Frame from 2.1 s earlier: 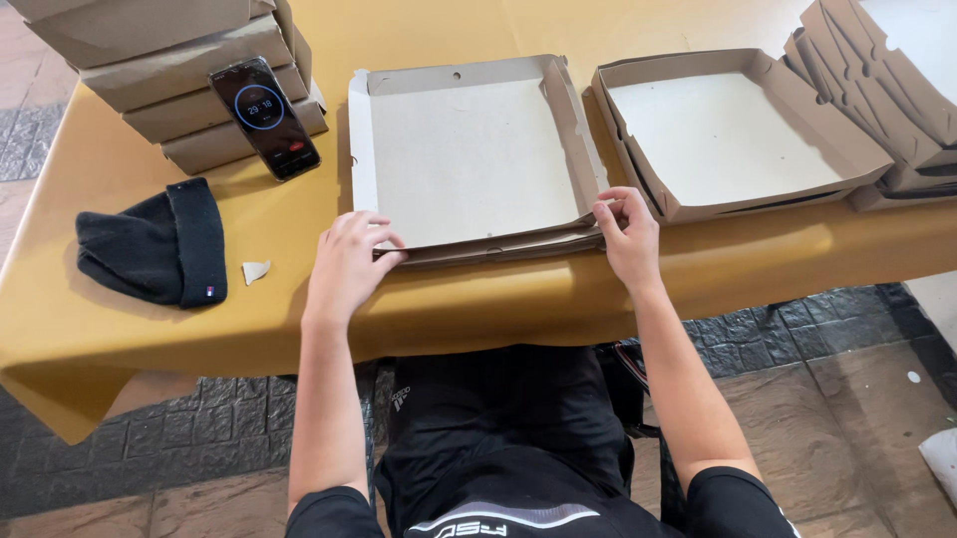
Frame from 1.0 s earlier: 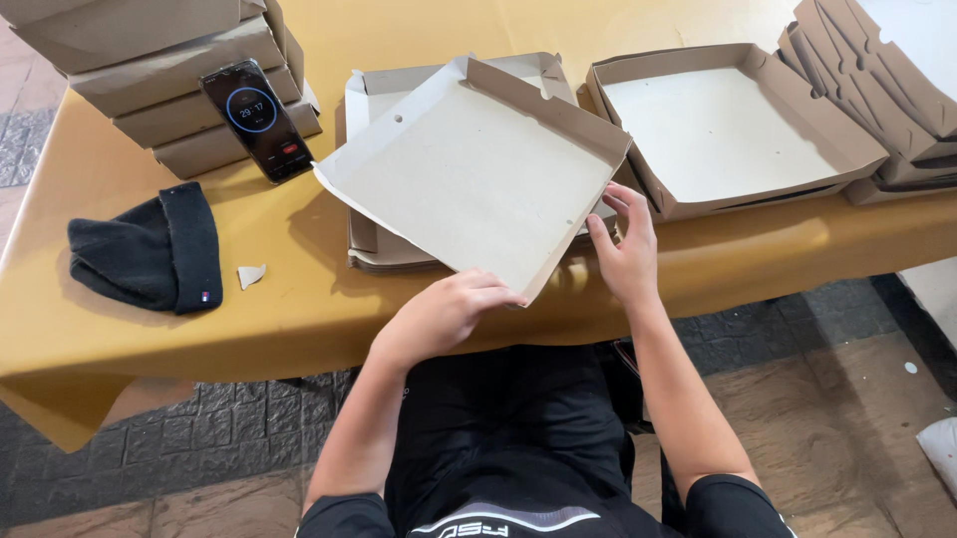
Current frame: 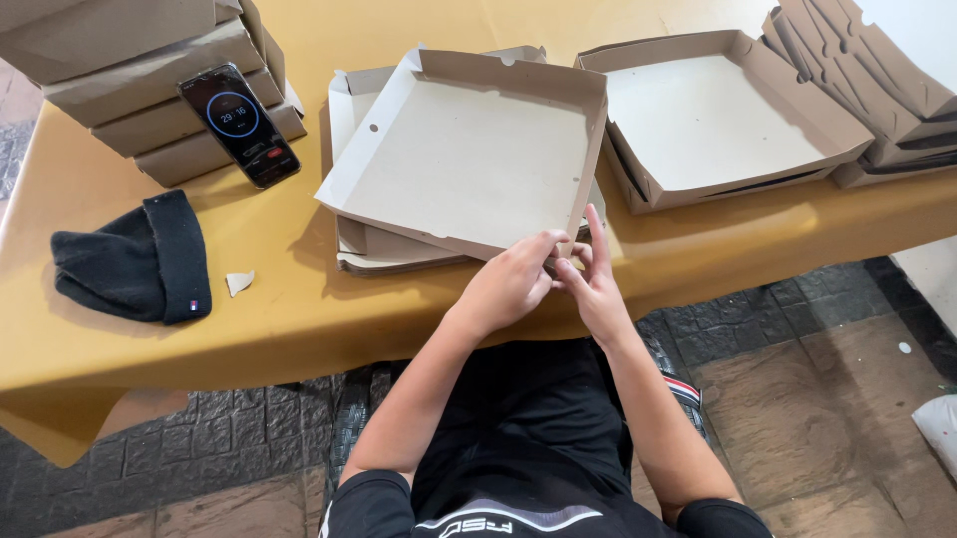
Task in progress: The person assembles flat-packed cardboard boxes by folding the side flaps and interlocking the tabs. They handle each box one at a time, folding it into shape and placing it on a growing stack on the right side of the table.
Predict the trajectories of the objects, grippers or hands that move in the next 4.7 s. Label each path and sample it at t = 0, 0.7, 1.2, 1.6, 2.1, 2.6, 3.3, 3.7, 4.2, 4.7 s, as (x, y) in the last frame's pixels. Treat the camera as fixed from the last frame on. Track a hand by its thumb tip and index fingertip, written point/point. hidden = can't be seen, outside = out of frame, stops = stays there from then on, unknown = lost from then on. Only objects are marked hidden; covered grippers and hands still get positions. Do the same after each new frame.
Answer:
brown cardboard box tray with white inside: (470, 158) (501, 167) (506, 191) (505, 195) (504, 167) (502, 162) (506, 171) (495, 186) (507, 179) (509, 160)
left hand: (541, 272)/(570, 240) (477, 270)/(481, 256) (435, 323)/(449, 312) (480, 331)/(488, 322) (515, 304)/(540, 297) (523, 303)/(549, 283) (415, 272)/(414, 245) (416, 324)/(417, 316) (499, 302)/(519, 303) (547, 284)/(563, 270)
right hand: (563, 260)/(592, 211) (632, 235)/(634, 225) (679, 217)/(659, 210) (605, 232)/(662, 197) (548, 286)/(599, 227) (531, 287)/(594, 229) (635, 243)/(639, 209) (666, 202)/(649, 209) (594, 243)/(616, 208) (564, 271)/(607, 219)

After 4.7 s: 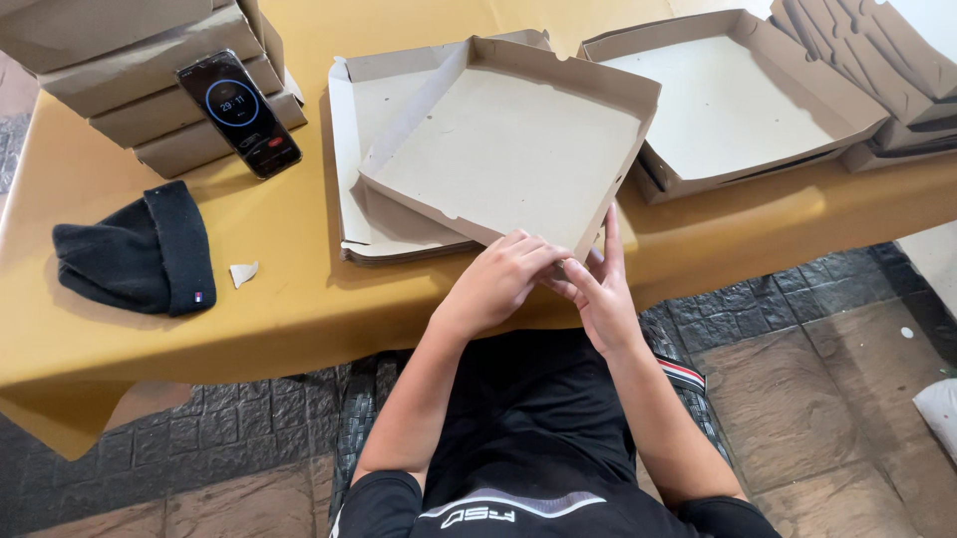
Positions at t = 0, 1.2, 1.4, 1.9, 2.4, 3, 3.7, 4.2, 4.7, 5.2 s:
brown cardboard box tray with white inside: (511, 146) (590, 124) (630, 100) (718, 69) (728, 69) (720, 78) stops
brown cardboard box tray with speckled white inside: (383, 108) (383, 108) (383, 108) (383, 108) (383, 108) (383, 108) (383, 108) (482, 117) (477, 103) (470, 104)
left hand: (551, 273)/(567, 258) (460, 197)/(441, 169) (546, 191)/(517, 143) (671, 128)/(620, 95) (697, 127)/(639, 97) (663, 153)/(641, 106) (508, 240)/(506, 217) (496, 204)/(496, 206) (493, 186)/(494, 188) (503, 192)/(503, 193)
right hand: (568, 259)/(611, 206) (767, 169)/(749, 139) (816, 139)/(789, 107) (886, 84)/(883, 78) (886, 119)/(848, 93) (838, 94)/(836, 87) (603, 175)/(601, 160) (623, 182)/(605, 163) (599, 154)/(590, 153) (570, 177)/(589, 149)

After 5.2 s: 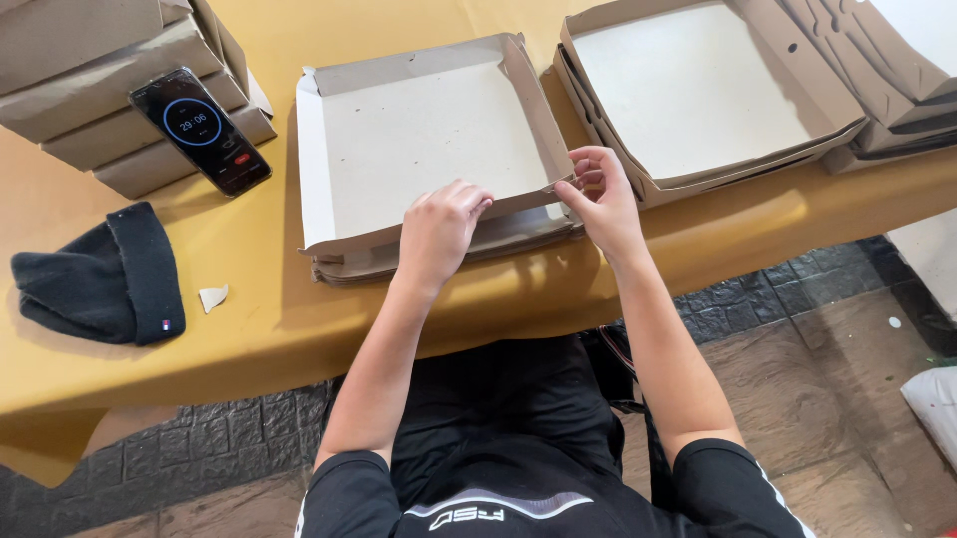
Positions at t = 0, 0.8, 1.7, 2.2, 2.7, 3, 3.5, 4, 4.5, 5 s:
brown cardboard box tray with speckled white inside: (431, 146) (434, 151) (449, 149) (449, 152) (450, 140) (450, 135) (449, 136) (454, 135) (456, 143) (469, 151)
left hand: (487, 201)/(488, 202) (454, 233)/(452, 226) (427, 279)/(431, 274) (489, 293)/(527, 284) (503, 258)/(500, 255) (503, 256)/(505, 249) (508, 257)/(510, 244) (501, 262)/(513, 247) (474, 257)/(477, 245) (354, 292)/(358, 288)
right hand: (556, 185)/(575, 156) (569, 183)/(575, 170) (572, 190)/(592, 173) (547, 235)/(558, 216) (539, 253)/(541, 248) (526, 248)/(537, 247) (536, 247)/(545, 244) (536, 241)/(545, 246) (557, 238)/(561, 240) (611, 198)/(610, 205)

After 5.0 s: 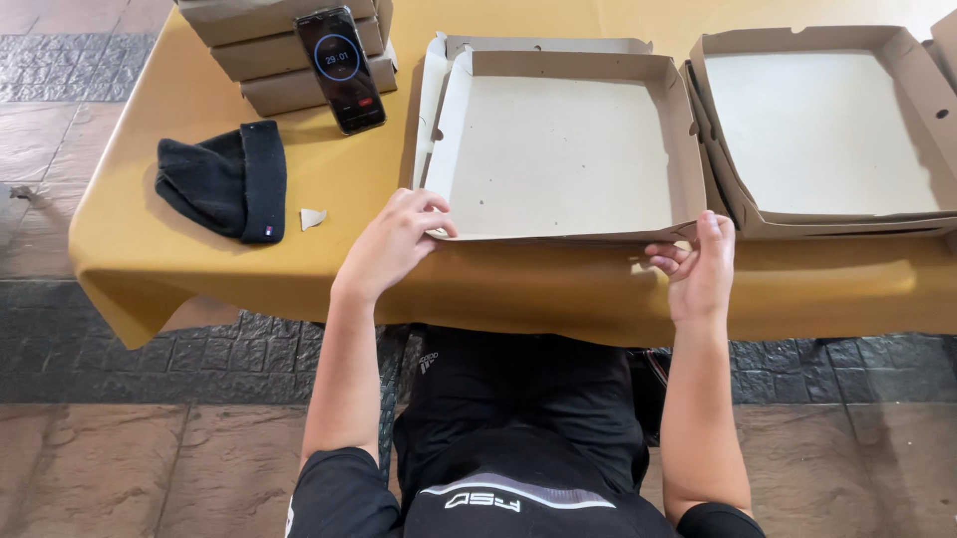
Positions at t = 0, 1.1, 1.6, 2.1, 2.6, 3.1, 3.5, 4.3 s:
brown cardboard box tray with speckled white inside: (561, 149) (602, 132) (612, 131) (613, 130) (567, 135) (562, 159) (570, 153) (565, 141)
left hand: (439, 245)/(445, 241) (586, 279)/(618, 243) (556, 213)/(560, 205) (572, 216)/(570, 217) (497, 226)/(498, 214) (482, 282)/(487, 278) (540, 285)/(541, 267) (540, 282)/(539, 260)
right hand: (708, 219)/(704, 226) (587, 254)/(656, 217) (626, 242)/(686, 211) (635, 243)/(696, 210) (689, 222)/(694, 213) (724, 191)/(724, 206) (646, 223)/(682, 202) (543, 273)/(533, 268)

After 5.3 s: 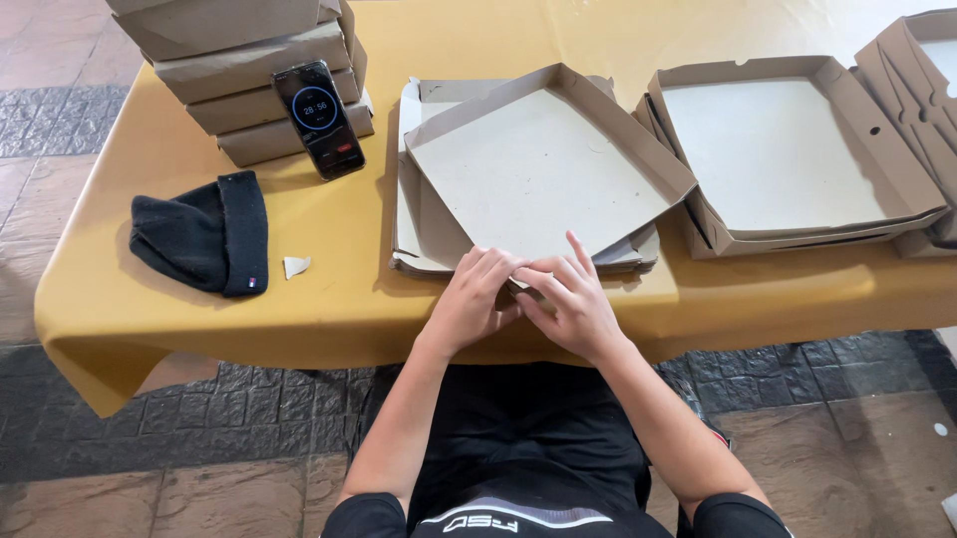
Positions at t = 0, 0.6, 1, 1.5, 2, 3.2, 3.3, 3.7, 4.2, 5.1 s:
brown cardboard box tray with speckled white inside: (546, 167) (534, 167) (690, 142) (807, 147) (815, 152) (795, 148) stops
brown cardboard box tray with white inside: (431, 224) (431, 224) (431, 224) (431, 224) (431, 224) (431, 224) (431, 224) (532, 175) (539, 172) (541, 165)
left hand: (523, 298)/(528, 274) (508, 302)/(510, 294) (615, 278)/(617, 279) (723, 240)/(721, 231) (742, 234)/(746, 217) (590, 268)/(588, 240) (571, 280)/(569, 255) (558, 254)/(560, 254) (561, 263)/(561, 254) (574, 258)/(585, 245)
right hand: (517, 293)/(514, 274) (647, 223)/(654, 212) (853, 216)/(921, 184) outside (948, 209)/outside (702, 219)/(703, 210) (669, 229)/(670, 219) (667, 242)/(666, 232) (662, 241)/(655, 224) (649, 241)/(642, 230)

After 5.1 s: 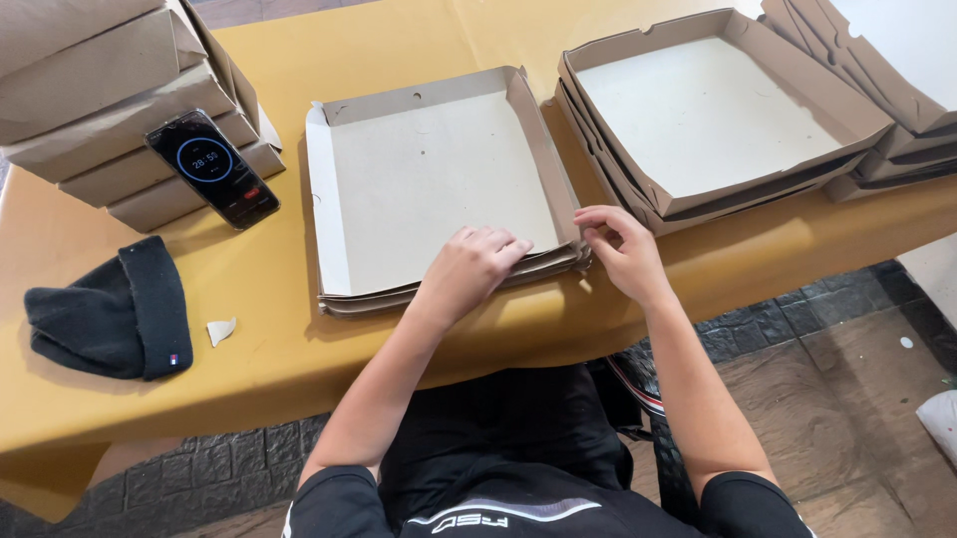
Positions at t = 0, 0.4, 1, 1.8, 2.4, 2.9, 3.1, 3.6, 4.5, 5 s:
brown cardboard box tray with white inside: (440, 188) (438, 186) (443, 186) (439, 186) (439, 185) (432, 186) (426, 187) (416, 205) (427, 197) (427, 191)
left hand: (513, 263)/(522, 248) (550, 254)/(547, 251) (547, 236)/(544, 235) (538, 243)/(542, 225) (507, 262)/(509, 251) (356, 298)/(355, 298) (365, 303)/(364, 305) (428, 345)/(424, 336) (455, 344)/(458, 285) (448, 338)/(454, 272)
right hand: (584, 233)/(574, 223) (588, 242)/(579, 236) (597, 218)/(587, 211) (567, 218)/(583, 206) (574, 219)/(582, 212) (567, 215)/(566, 214) (567, 217)/(569, 212) (530, 256)/(531, 235) (449, 331)/(437, 322) (439, 321)/(430, 302)

